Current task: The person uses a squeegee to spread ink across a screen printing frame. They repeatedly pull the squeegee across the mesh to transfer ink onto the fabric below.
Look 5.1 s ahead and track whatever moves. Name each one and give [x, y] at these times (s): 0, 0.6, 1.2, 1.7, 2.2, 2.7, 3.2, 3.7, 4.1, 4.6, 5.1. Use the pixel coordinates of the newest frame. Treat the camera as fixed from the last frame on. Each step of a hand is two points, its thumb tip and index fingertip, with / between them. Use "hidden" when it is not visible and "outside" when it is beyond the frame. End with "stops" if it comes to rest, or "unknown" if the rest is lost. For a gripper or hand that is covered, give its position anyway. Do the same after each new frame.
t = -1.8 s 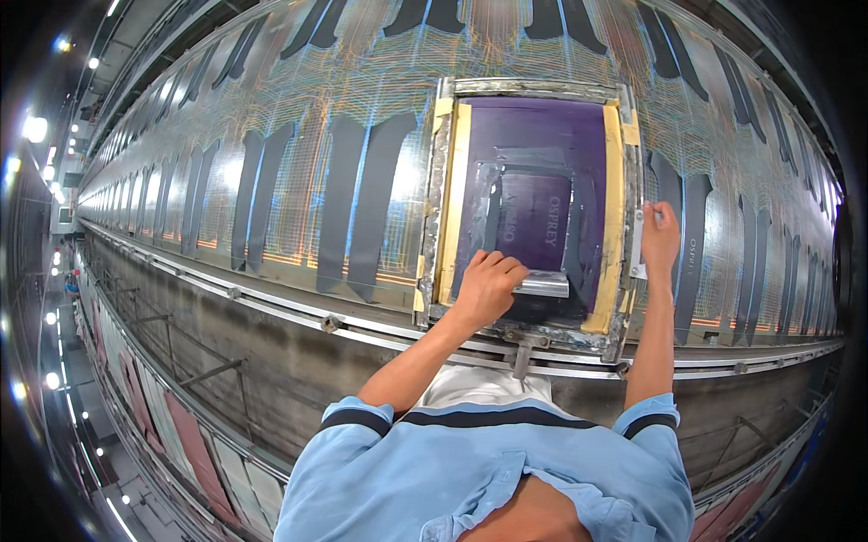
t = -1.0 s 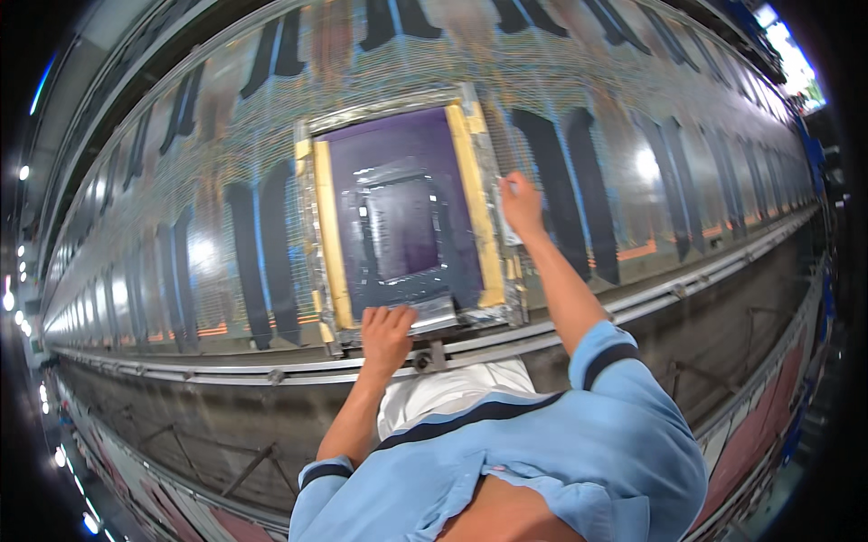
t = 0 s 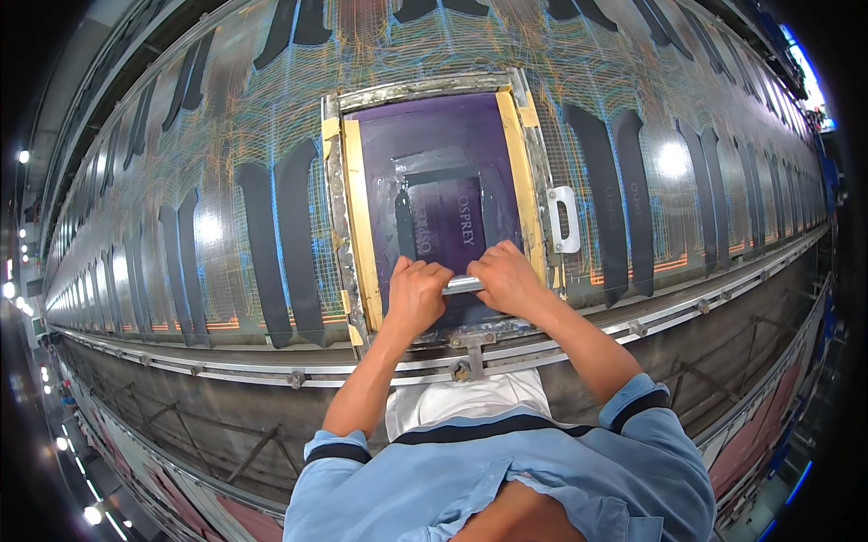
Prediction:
metal screen printing frame with purple mesh: [441, 210] [441, 210] [441, 215] [295, 226] [299, 233] [294, 235] [294, 235] [294, 235] [297, 227] [265, 241] [214, 250]
metal-handled squeegee: [458, 285] [452, 225] [457, 295] [292, 301] [298, 326] [267, 206] [292, 287] [278, 260] [295, 305] [276, 322] [221, 311]
left hand: [438, 286]/[444, 284] [435, 234]/[438, 224] [432, 307]/[447, 289] [284, 312]/[286, 300] [283, 335]/[286, 322] [265, 216]/[266, 205] [280, 293]/[285, 283] [268, 267]/[270, 259] [289, 315]/[288, 301] [264, 330]/[269, 317] [218, 315]/[216, 307]
right hand: [479, 288]/[477, 278] [468, 230]/[470, 221] [559, 181]/[566, 184] [381, 200]/[389, 201] [377, 205]/[389, 203] [281, 214]/[289, 201] [310, 289]/[305, 280] [299, 262]/[299, 257] [386, 197]/[403, 189] [362, 215]/[372, 215] [274, 220]/[285, 221]

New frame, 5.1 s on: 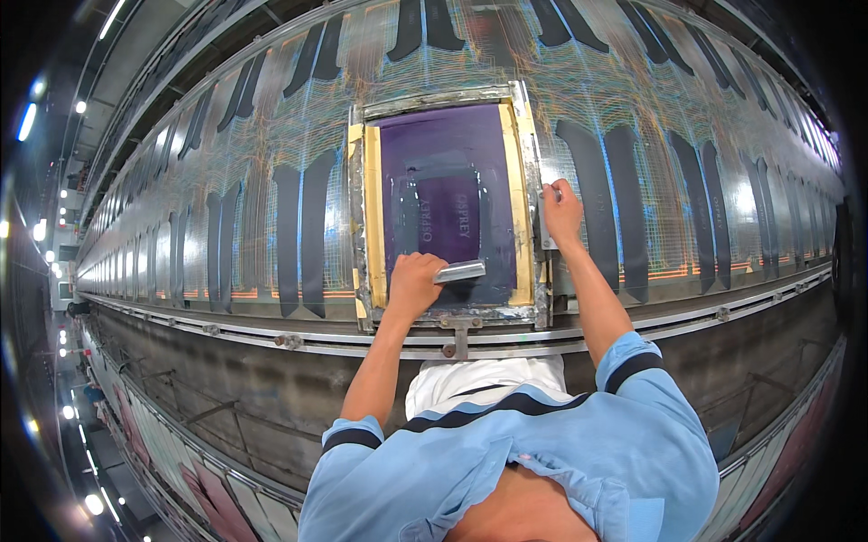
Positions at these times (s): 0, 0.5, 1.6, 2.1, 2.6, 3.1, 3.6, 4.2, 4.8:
metal-handled squeegee: [450, 274] [449, 288] [414, 290] [404, 299] [406, 302] [455, 277] [446, 266] [419, 262] [423, 212]
left hand: [441, 280]/[446, 268] [432, 302]/[444, 286] [396, 302]/[411, 281] [397, 310]/[402, 289] [391, 311]/[403, 292] [440, 271]/[464, 266] [431, 268]/[434, 258] [428, 276]/[415, 280] [429, 233]/[414, 230]
right hand: [546, 184]/[551, 189] [588, 243]/[592, 231] [658, 321]/[659, 321] [666, 327]/[664, 331] [658, 328]/[659, 328] [660, 298]/[661, 303] [608, 316]/[611, 322] [597, 316]/[600, 322] [590, 290]/[593, 291]

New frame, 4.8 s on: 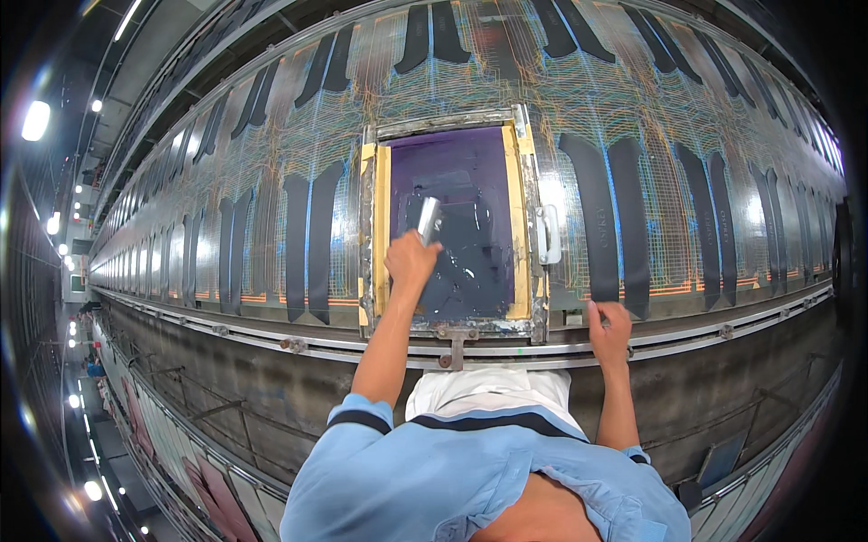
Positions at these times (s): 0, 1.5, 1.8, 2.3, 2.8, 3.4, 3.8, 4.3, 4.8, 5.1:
metal screen printing frame with purple mesh: [452, 221] [452, 221] [452, 221] [452, 221] [452, 221] [451, 228] [447, 219] [448, 215] [407, 215] [334, 231]
metal-handled squeegee: [426, 228] [450, 199] [450, 212] [454, 273] [451, 206] [451, 284] [449, 299] [445, 221] [399, 298] [330, 298]
left hand: [432, 248]/[418, 245] [439, 209]/[434, 202] [438, 219]/[435, 215] [437, 278]/[438, 269] [439, 212]/[437, 209] [431, 294]/[439, 279] [430, 310]/[439, 295] [433, 228]/[437, 219] [385, 304]/[388, 290] [322, 305]/[322, 294]
right hand: [589, 306]/[592, 308] [471, 207]/[474, 197] [472, 218]/[472, 211] [479, 278]/[476, 266] [469, 211]/[471, 204] [551, 201]/[557, 207] [554, 200]/[561, 208] [550, 199]/[557, 207] [508, 170]/[520, 177] [409, 206]/[420, 213]

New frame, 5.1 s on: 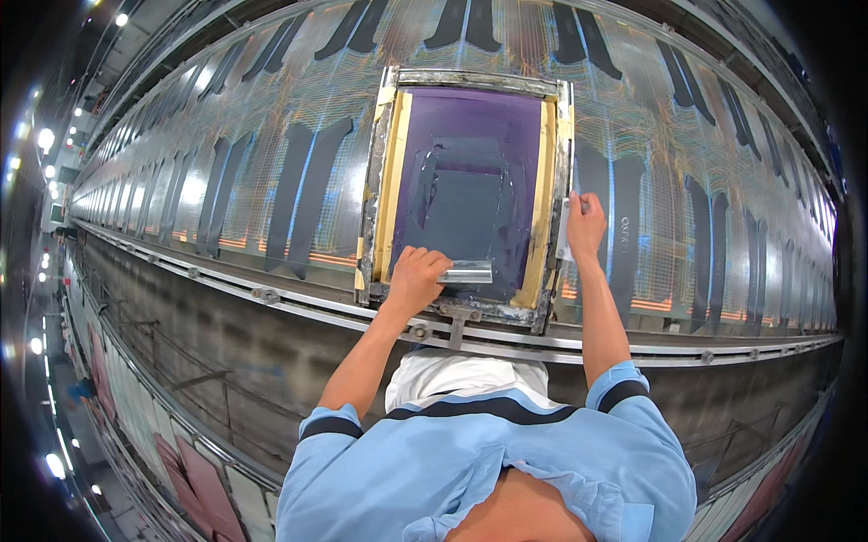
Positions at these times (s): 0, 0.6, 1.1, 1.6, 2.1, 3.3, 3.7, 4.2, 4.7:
metal screen printing frame with purple mesh: [468, 194] [453, 201] [458, 196] [454, 195] [454, 195] [466, 210] [336, 186] [333, 193] [316, 189]
metal-handled squeegee: [456, 272] [374, 254] [452, 239] [463, 174] [460, 225] [455, 260] [313, 234] [301, 253] [311, 165]
left hand: [439, 279]/[449, 266] [385, 260]/[372, 268] [432, 242]/[437, 231] [450, 180]/[450, 174] [441, 225]/[444, 219] [427, 263]/[439, 250] [302, 240]/[306, 231] [288, 258]/[293, 246] [306, 172]/[306, 165]
right hand: [573, 193]/[576, 203] [558, 197]/[563, 208] [559, 197]/[563, 204] [477, 188]/[484, 178] [482, 234]/[480, 222] [573, 193]/[575, 205] [419, 175]/[428, 183] [405, 177]/[418, 182] [314, 170]/[322, 158]

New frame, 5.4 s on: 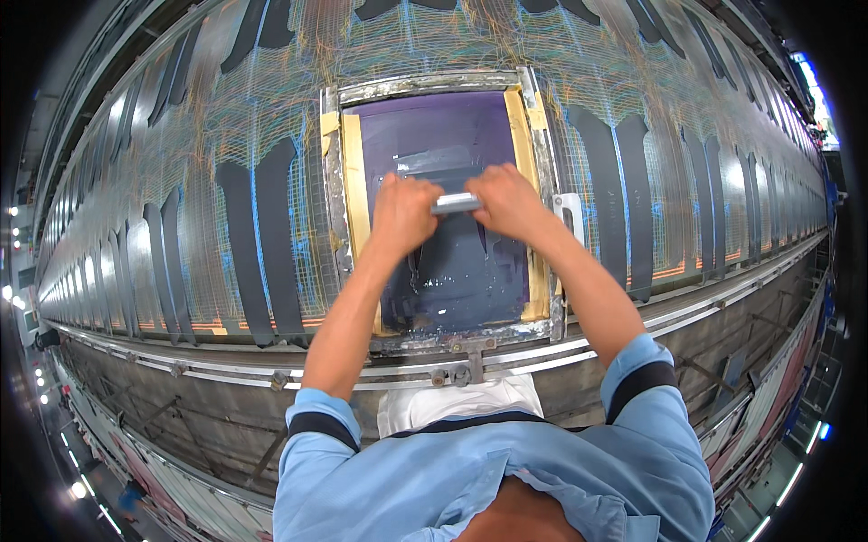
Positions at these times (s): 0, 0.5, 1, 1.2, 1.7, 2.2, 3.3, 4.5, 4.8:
metal screen printing frame with purple mesh: [443, 210] [443, 210] [444, 208] [449, 210] [275, 233] [278, 237] [263, 242] [277, 243] [203, 252]
metal-handled squeegee: [454, 203] [457, 258] [465, 290] [458, 293] [273, 310] [276, 280] [268, 235] [280, 312] [214, 307]
left hand: [437, 210]/[436, 205] [441, 264]/[442, 259] [439, 300]/[449, 287] [426, 304]/[437, 288] [265, 321]/[263, 312] [264, 291]/[263, 276] [261, 244]/[256, 234] [269, 319]/[268, 307] [207, 311]/[207, 303]
right hand: [476, 210]/[475, 196] [475, 265]/[473, 248] [566, 186]/[573, 188] [577, 174]/[582, 177] [366, 202]/[377, 201] [368, 209]/[380, 205] [285, 237]/[282, 228] [369, 195]/[388, 201] [268, 218]/[282, 218]

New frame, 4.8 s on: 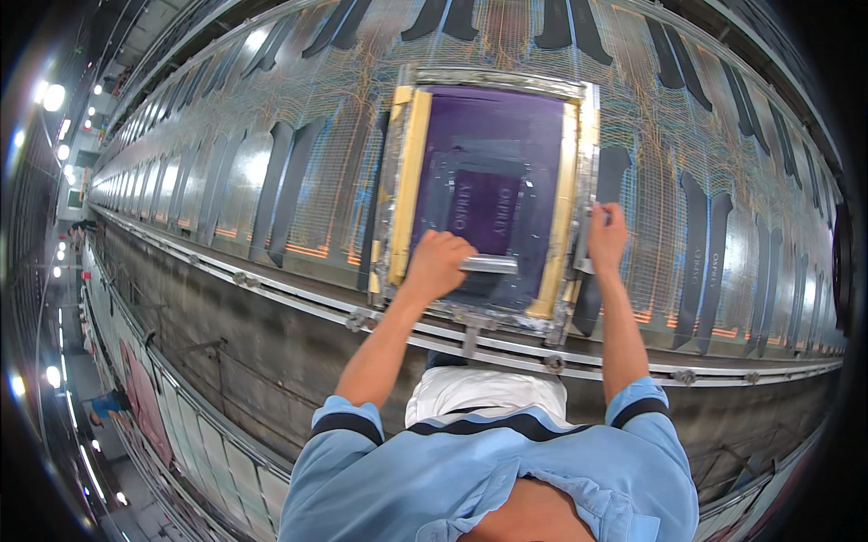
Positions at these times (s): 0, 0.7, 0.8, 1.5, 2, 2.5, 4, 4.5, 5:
metal screen printing frame with purple mesh: [486, 199] [415, 193] [413, 195] [407, 190] [407, 190] [407, 190] [300, 187] [303, 187] [285, 179]
metal-handled squeegee: [481, 264] [399, 266] [404, 231] [413, 216] [425, 170] [416, 235] [275, 257] [272, 240] [288, 162]
left hand: [462, 266]/[473, 257] [380, 271]/[390, 259] [384, 241]/[394, 227] [397, 218]/[402, 211] [413, 178]/[410, 169] [400, 235]/[403, 228] [266, 262]/[268, 252] [263, 244]/[266, 235] [284, 169]/[283, 163]
right hand: [596, 203]/[601, 209] [522, 194]/[527, 202] [519, 202]/[526, 207] [434, 223]/[432, 213] [438, 180]/[442, 173] [437, 244]/[431, 232] [364, 173]/[373, 178] [364, 183]/[371, 191] [289, 170]/[297, 158]

